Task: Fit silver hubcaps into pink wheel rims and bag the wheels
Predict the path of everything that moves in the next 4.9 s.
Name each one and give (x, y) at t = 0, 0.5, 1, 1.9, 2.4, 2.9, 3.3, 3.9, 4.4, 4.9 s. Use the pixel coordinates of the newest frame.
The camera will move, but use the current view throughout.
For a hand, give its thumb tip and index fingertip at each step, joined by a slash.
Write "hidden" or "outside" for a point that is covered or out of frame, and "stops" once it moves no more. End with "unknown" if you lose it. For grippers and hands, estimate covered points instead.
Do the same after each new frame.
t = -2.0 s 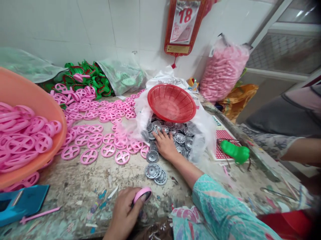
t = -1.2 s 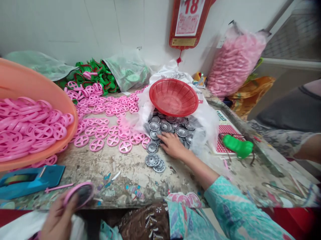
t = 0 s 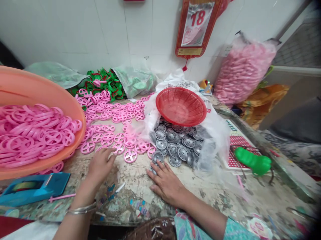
pink wheel rim: hidden hidden hidden hidden hidden hidden hidden (146, 166) (153, 176) (153, 176)
silver hubcap: hidden hidden (155, 168) (154, 169) (154, 168) (155, 169) (154, 169) hidden hidden (167, 177)
left hand: (117, 153)/(118, 150) (148, 135)/(145, 136) (152, 126)/(151, 127) (153, 126)/(151, 125) unknown

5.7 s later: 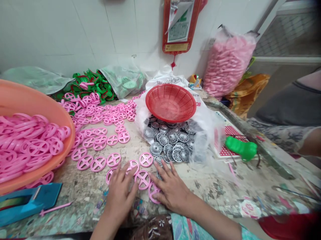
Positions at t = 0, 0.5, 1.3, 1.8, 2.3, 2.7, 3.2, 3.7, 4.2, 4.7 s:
red plastic basket: (171, 103) (171, 103) (171, 103) (171, 103) (171, 103) (171, 103) (170, 104) (195, 101) (204, 117) (192, 118)
pink wheel rim: (155, 192) (157, 188) (161, 179) stops
pink wheel rim: (113, 177) (127, 175) stops
pink wheel rim: (142, 180) (145, 176) (147, 174) stops
left hand: (136, 182)/(137, 167) (142, 184)/(143, 169) (148, 190)/(154, 174) (146, 189)/(152, 174) (145, 189)/(149, 173) stops
right hand: (154, 196)/(148, 174) (155, 188)/(151, 170) (157, 178)/(152, 167) (157, 178)/(152, 167) (158, 178)/(151, 168) (155, 157)/(151, 160) (175, 116)/(168, 125) (190, 132)/(185, 133) (197, 144)/(193, 145) (185, 145)/(182, 148)

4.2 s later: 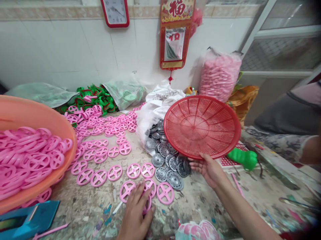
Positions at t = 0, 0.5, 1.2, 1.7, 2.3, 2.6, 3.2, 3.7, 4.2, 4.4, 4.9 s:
red plastic basket: (202, 127) (191, 129) (191, 129) (191, 129) (174, 131) (176, 130) (177, 130) (176, 130) (173, 129) stops
right hand: (198, 154)/(194, 155) (186, 155)/(183, 158) (187, 155)/(184, 159) (188, 155)/(185, 157) (177, 154)/(174, 158) (178, 155)/(175, 160) (177, 155)/(173, 162) (178, 155)/(174, 160) (177, 157)/(174, 161) stops

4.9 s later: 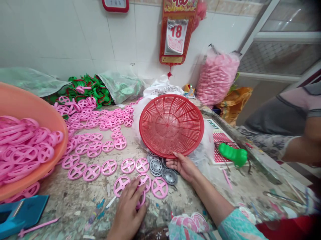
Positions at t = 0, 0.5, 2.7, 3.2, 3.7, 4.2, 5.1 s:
red plastic basket: (172, 126) (169, 126) (139, 188) (115, 169) (103, 115) (110, 109) (107, 127)
left hand: (143, 201)/(145, 184) (143, 201)/(146, 184) (91, 202)/(104, 191) (62, 193)/(74, 171) (82, 129)/(82, 122) (97, 115)/(97, 110) (99, 137)/(97, 133)

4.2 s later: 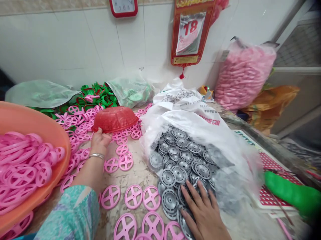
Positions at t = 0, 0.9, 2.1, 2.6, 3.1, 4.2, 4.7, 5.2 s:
red plastic basket: (115, 120) (111, 143) hidden (102, 135) (108, 167) hidden hidden (214, 165)
left hand: (101, 127)/(101, 122) (100, 156)/(99, 151) unknown

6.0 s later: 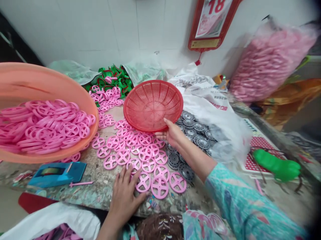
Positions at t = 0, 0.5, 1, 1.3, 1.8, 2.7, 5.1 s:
pink wheel rim: (126, 179) (126, 182) (126, 183) (127, 183) (127, 182) (141, 170) hidden
left hand: (144, 191)/(140, 170) (133, 185)/(132, 176) (128, 182)/(126, 175) (127, 182)/(127, 178) (129, 192)/(127, 183) (136, 175)/(133, 173) (105, 212)/(106, 201)

